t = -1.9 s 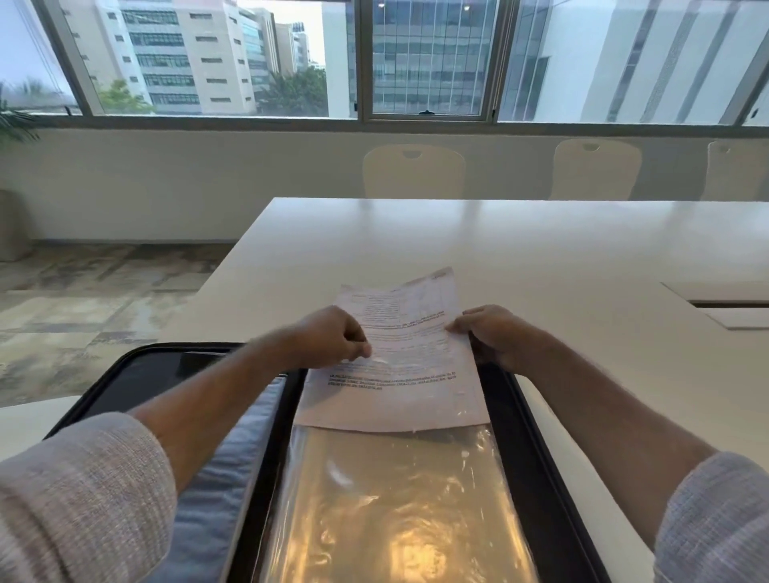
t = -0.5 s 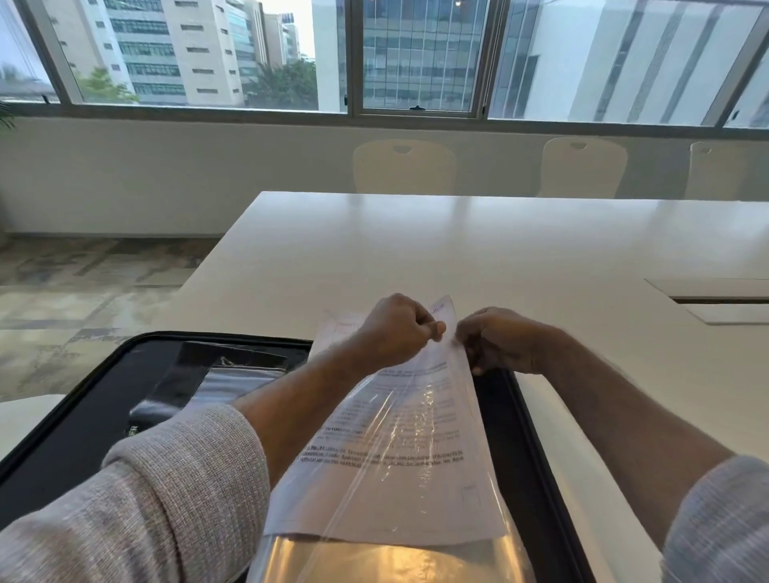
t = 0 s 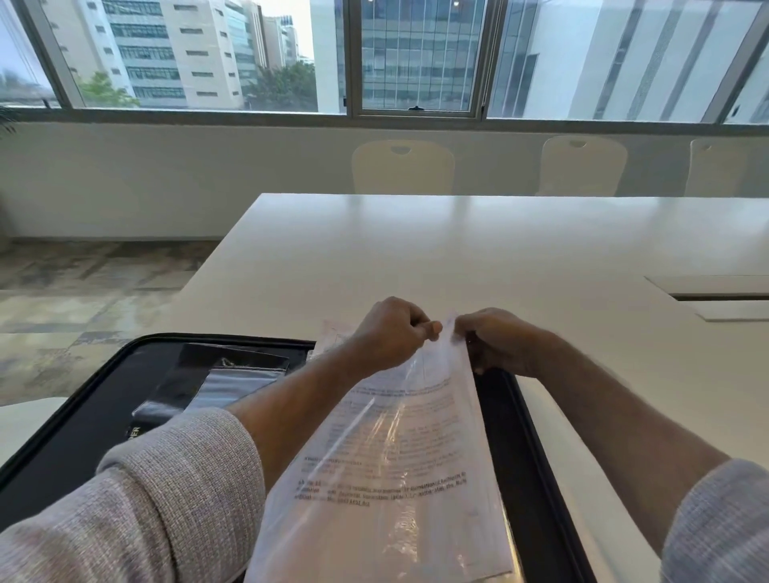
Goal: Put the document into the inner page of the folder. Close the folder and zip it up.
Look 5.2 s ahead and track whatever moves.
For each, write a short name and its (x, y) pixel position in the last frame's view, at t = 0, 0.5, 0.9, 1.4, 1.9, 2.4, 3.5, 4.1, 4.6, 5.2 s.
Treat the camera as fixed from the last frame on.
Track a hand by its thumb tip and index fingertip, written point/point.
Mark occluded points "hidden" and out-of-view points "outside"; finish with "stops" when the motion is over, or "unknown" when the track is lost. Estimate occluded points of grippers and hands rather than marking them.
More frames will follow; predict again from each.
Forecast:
printed paper document: (387, 439) (390, 451) (397, 463) (396, 481) (391, 488) (396, 527) (439, 553) (445, 572) outside outside
black zippered portfolio folder: (282, 493) (282, 493) (282, 493) (282, 493) (282, 493) (254, 534) outside outside outside (271, 557)
left hand: (439, 322)/(437, 336) (447, 328)/(442, 343) (447, 334)/(440, 349) (447, 330)/(435, 345) (374, 348)/(354, 348) (345, 403)/(327, 363) (357, 513)/(309, 421) (338, 510)/(307, 444) (225, 569)/(197, 483) outside
right hand: (453, 337)/(450, 345) (463, 343)/(444, 339) (444, 324)/(450, 351) (436, 349)/(454, 369) (449, 364)/(467, 361) (452, 421)/(473, 392) (460, 483)/(490, 391) (459, 531)/(476, 433) outside/(432, 472) outside/(336, 501)

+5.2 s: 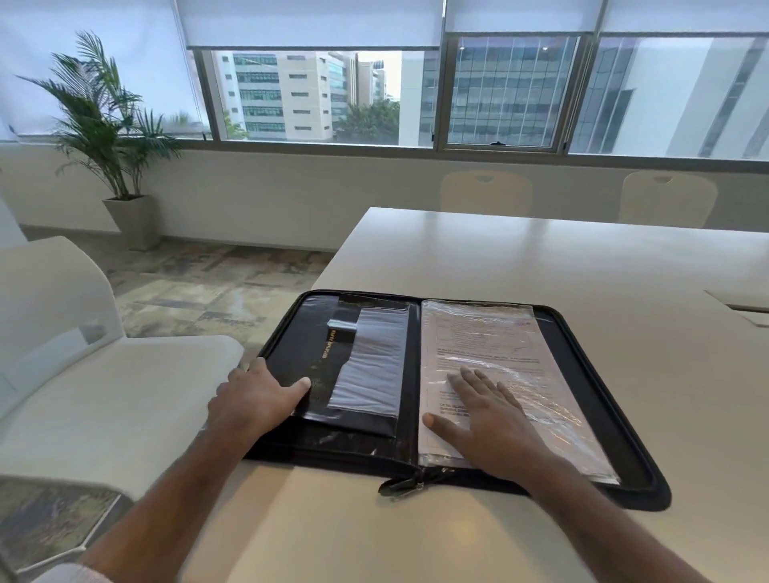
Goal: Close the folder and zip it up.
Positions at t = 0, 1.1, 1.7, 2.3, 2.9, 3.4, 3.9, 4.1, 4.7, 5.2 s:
black zippered portfolio folder: (412, 387) (482, 374) (543, 375) (530, 392) (533, 392) (532, 395) (529, 399) stops
left hand: (306, 377)/(260, 370) (436, 265)/(446, 256) (525, 403)/(522, 379) (505, 426)/(501, 402) (404, 485)/(420, 460) (411, 467)/(417, 482) (414, 479)/(421, 487) (427, 498)/(425, 491) (420, 494)/(419, 500) (462, 499)/(460, 446)
right hand: (427, 414)/(449, 366) (520, 320)/(488, 316) (642, 373)/(611, 371) (621, 440)/(624, 431) (540, 440)/(548, 449) (460, 466)/(472, 493) (418, 492)/(432, 504) (427, 492)/(435, 514) (454, 489)/(473, 522) (472, 488)/(486, 520)

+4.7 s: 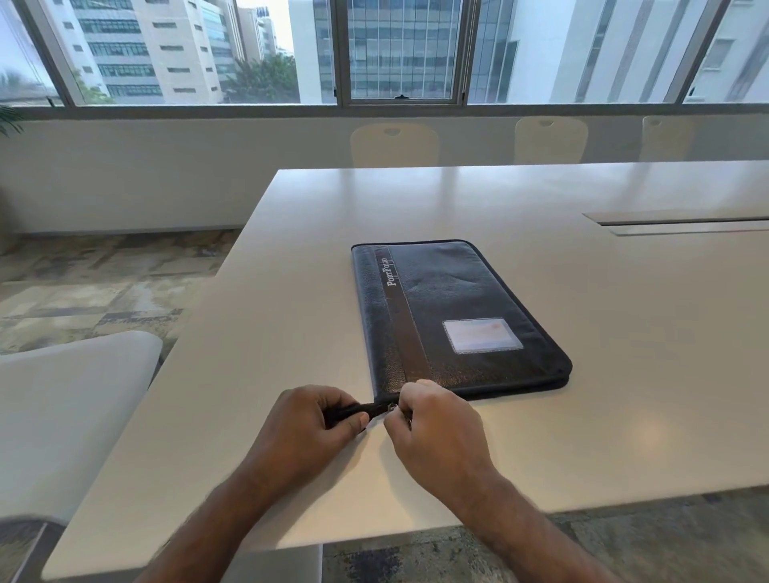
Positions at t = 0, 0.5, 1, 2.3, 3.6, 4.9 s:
left hand: (366, 418)/(365, 424) (403, 412)/(396, 369) (396, 407)/(391, 396) (453, 406)/(449, 378) (526, 388)/(514, 370) (528, 391)/(517, 372)
right hand: (395, 406)/(414, 427) (411, 401)/(425, 424) (445, 393)/(458, 417) (559, 382)/(574, 404) (570, 355)/(571, 365) (538, 319)/(547, 328)

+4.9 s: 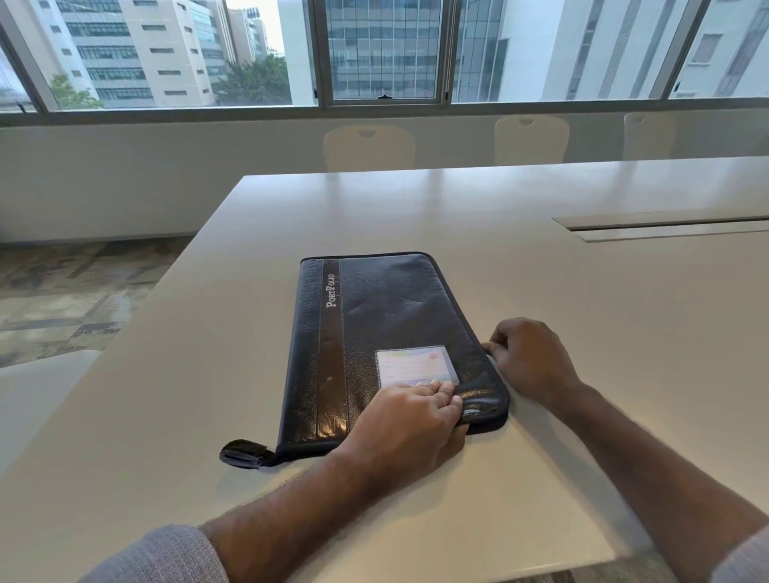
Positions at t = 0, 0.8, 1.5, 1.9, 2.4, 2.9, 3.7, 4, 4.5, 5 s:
left hand: (460, 429)/(452, 407) (457, 430)/(453, 407) (394, 316)/(362, 287) (395, 322)/(363, 290) (393, 321)/(363, 288) (394, 323)/(364, 291) (362, 299)/(317, 267) stops
right hand: (484, 342)/(493, 352) (469, 312)/(474, 321) (468, 314)/(469, 322) (461, 300)/(465, 309) (450, 281)/(452, 289) (440, 264)/(442, 271) (432, 254)/(427, 256) (425, 252)/(423, 255) (430, 256)/(426, 257) (418, 253)/(415, 253)

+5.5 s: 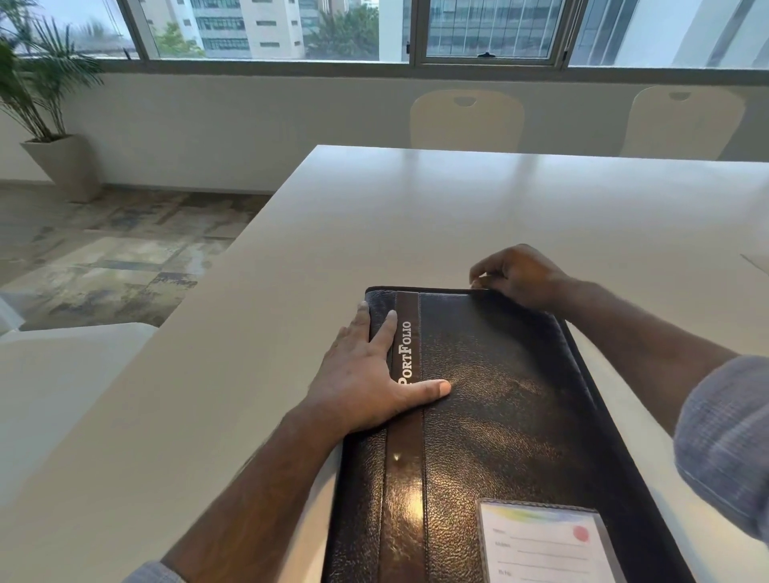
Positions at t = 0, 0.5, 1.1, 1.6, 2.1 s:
right hand: (480, 282)/(474, 286) (425, 278)/(420, 281) (381, 275)/(378, 280) (381, 271)/(357, 255) (481, 332)/(489, 305)

